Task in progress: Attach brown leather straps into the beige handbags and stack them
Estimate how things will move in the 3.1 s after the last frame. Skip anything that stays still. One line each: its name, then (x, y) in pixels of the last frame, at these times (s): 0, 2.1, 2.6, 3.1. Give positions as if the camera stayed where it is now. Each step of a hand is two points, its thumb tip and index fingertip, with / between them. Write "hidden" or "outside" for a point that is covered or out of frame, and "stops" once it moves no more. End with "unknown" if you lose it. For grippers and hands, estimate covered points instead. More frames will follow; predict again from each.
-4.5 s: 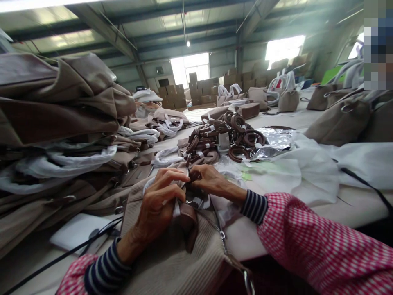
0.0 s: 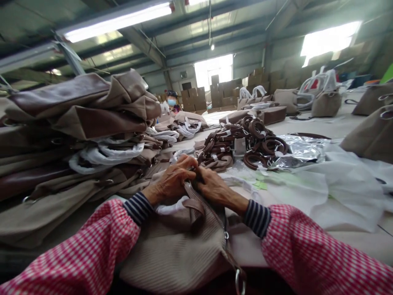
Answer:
beige ribbed handbag: (178, 242) (233, 169) hidden hidden
left hand: (197, 187)/(192, 187) (178, 174)/(180, 173) (194, 185)/(198, 178) (198, 182)/(196, 172)
right hand: (198, 184)/(194, 182) (257, 138)/(247, 136) unknown

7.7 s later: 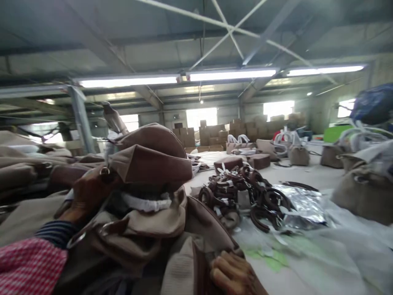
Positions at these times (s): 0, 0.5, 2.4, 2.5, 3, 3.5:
beige ribbed handbag: (176, 157) (167, 193) (197, 229) (195, 235) (193, 276) (219, 272)
beige ribbed handbag: (148, 202) (131, 244) hidden hidden hidden hidden
beige handbag with brown base: (196, 254) (188, 294) outside stops
right hand: (213, 274)/(215, 283) (224, 290)/(215, 288) (268, 250)/(269, 272) (267, 292)/outside outside outside

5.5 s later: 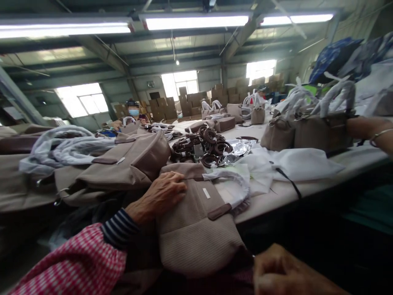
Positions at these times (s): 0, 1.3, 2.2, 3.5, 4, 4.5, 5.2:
beige ribbed handbag: (196, 225) (200, 208) (197, 216) (205, 230) (199, 224) (193, 236) (179, 214)
right hand: (258, 269)/(259, 289) (186, 242)/(170, 231) (204, 167)/(202, 169) (231, 201)/(233, 204) unknown

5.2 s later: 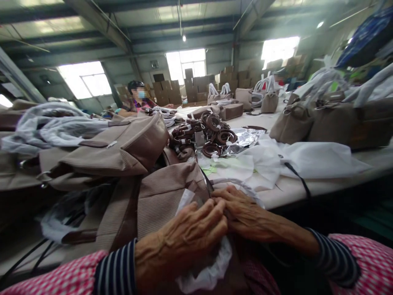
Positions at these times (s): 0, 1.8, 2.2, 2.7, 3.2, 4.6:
beige ribbed handbag: (172, 205) (186, 215) (188, 207) (189, 208) (186, 215) (188, 216)
left hand: (207, 232)/(225, 220) (204, 194)/(202, 194) (192, 195)/(195, 177) (195, 192)/(195, 180) (194, 192)/(194, 181) (192, 190)/(194, 178)

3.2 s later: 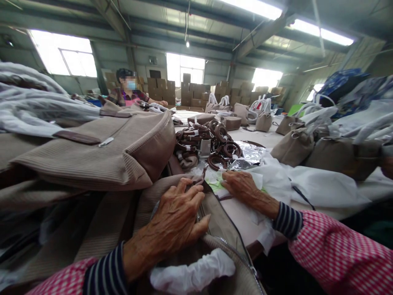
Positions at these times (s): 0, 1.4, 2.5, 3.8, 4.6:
beige ribbed handbag: (196, 250) (201, 251) (184, 280) (202, 257) (187, 274)
right hand: (224, 181)/(227, 184) (229, 181)/(233, 187) (204, 198)/(200, 197) (211, 211)/(214, 210) (206, 214)/(204, 220)

